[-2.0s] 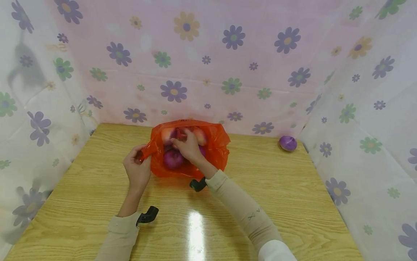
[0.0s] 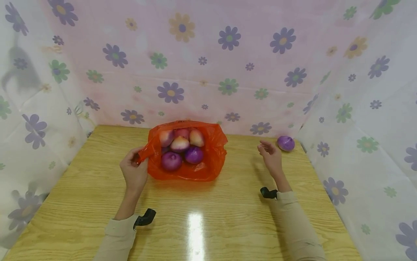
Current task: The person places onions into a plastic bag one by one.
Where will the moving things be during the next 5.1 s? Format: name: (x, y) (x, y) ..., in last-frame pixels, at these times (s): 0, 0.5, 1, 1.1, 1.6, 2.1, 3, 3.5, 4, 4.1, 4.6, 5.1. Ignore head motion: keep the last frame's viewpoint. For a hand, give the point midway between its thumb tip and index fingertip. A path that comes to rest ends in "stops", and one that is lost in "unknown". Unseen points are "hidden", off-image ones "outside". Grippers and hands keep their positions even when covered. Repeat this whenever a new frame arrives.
light purple onion: (285, 144) (285, 144) (285, 144) (285, 144) (285, 144) (285, 144) (279, 142) (265, 144) (242, 151) (236, 154) (207, 160) (190, 158)
right hand: (263, 144) (283, 148) (295, 146) (296, 146) (297, 143) (294, 142) (287, 142) (272, 144) (249, 152) (244, 154) (212, 159) (194, 157)

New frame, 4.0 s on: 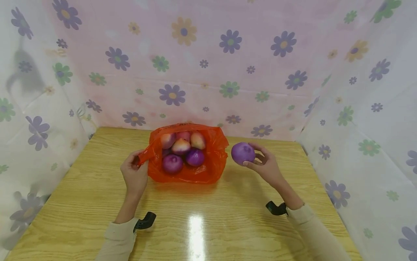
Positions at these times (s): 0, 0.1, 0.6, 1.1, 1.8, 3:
light purple onion: (243, 154) (237, 156) (208, 162) (191, 160) (189, 160) (188, 172)
right hand: (250, 154) (244, 156) (213, 161) (195, 159) (191, 159) (192, 160)

